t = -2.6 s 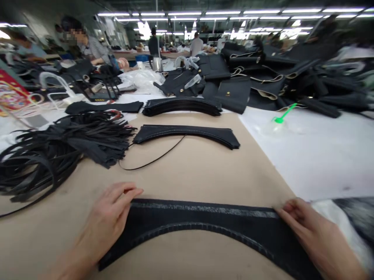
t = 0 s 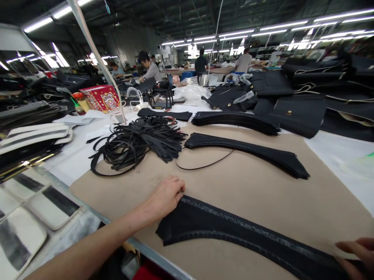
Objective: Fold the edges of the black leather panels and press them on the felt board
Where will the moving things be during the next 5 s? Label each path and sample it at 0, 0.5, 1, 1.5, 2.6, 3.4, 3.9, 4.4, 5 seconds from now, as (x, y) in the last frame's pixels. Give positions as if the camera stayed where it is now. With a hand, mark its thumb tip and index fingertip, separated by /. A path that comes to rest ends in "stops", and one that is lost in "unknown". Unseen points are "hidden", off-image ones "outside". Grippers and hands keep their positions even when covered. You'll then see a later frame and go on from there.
black arched leather panel: (237, 231) (235, 228) (233, 229) (242, 230) (242, 229) (258, 233) (233, 233) (239, 234) (251, 235)
left hand: (179, 192)/(183, 194) (181, 197)/(185, 197) (181, 196)/(184, 199) (180, 196)/(184, 202) (165, 202)/(175, 201) (188, 215)/(204, 210) (196, 217)/(211, 212) (206, 218)/(222, 216) (217, 221)/(232, 220)

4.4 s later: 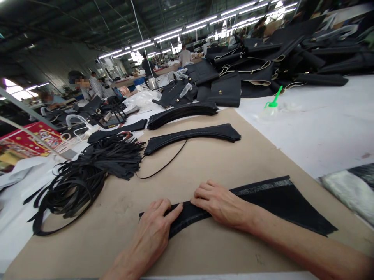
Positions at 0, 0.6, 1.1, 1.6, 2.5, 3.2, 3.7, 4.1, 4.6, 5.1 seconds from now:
black arched leather panel: (198, 212) (208, 208) (222, 204) (234, 203) (253, 204) (212, 205) (195, 148) (186, 133) (188, 134) (230, 134)
left hand: (169, 214)/(184, 204) (179, 212)/(193, 203) (194, 208)/(206, 203) (208, 204)/(221, 196) (229, 206)/(242, 199) (161, 219)/(162, 210) (149, 159)/(154, 155) (158, 137)/(157, 136) (181, 142)/(179, 133) (256, 171)/(262, 162)
right hand: (199, 205)/(195, 207) (217, 202)/(214, 204) (238, 198)/(234, 200) (257, 195)/(248, 196) (306, 192)/(283, 186) (269, 194)/(258, 187) (252, 143)/(248, 147) (219, 122)/(215, 124) (265, 122)/(258, 125) unknown

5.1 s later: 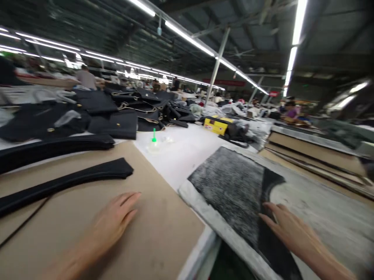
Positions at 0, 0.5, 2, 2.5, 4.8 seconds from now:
black arched leather panel: (266, 212) (275, 219) (282, 218) (283, 216) hidden
left hand: (136, 208)/(142, 195) (257, 263)/(276, 249) outside outside (202, 222)/(207, 225)
right hand: (268, 216)/(267, 209) (295, 257)/(290, 233) (309, 260)/(284, 246) (283, 238)/(289, 249) unknown

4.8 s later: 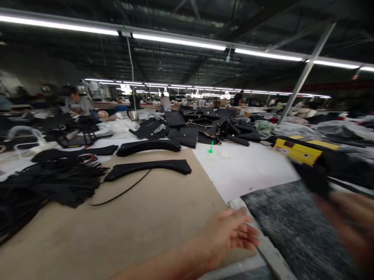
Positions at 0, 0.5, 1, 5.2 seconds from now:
black arched leather panel: hidden (150, 223) (133, 227) (136, 229)
left hand: (248, 211)/(254, 226) (94, 242)/(103, 234) (109, 198)/(113, 196) (79, 226)/(74, 229)

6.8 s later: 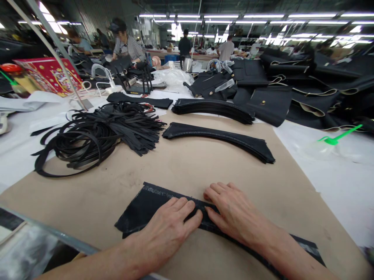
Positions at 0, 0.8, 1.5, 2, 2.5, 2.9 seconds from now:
black arched leather panel: (205, 215) (207, 216) (226, 224) (201, 215) (194, 213) (198, 214)
left hand: (192, 225)/(202, 215) (187, 220)/(203, 214) (188, 216)/(205, 209) (145, 198)/(158, 192) (143, 183)/(147, 183) (142, 185)/(147, 185)
right hand: (210, 205)/(210, 206) (211, 204)/(211, 208) (278, 242)/(249, 224) unknown

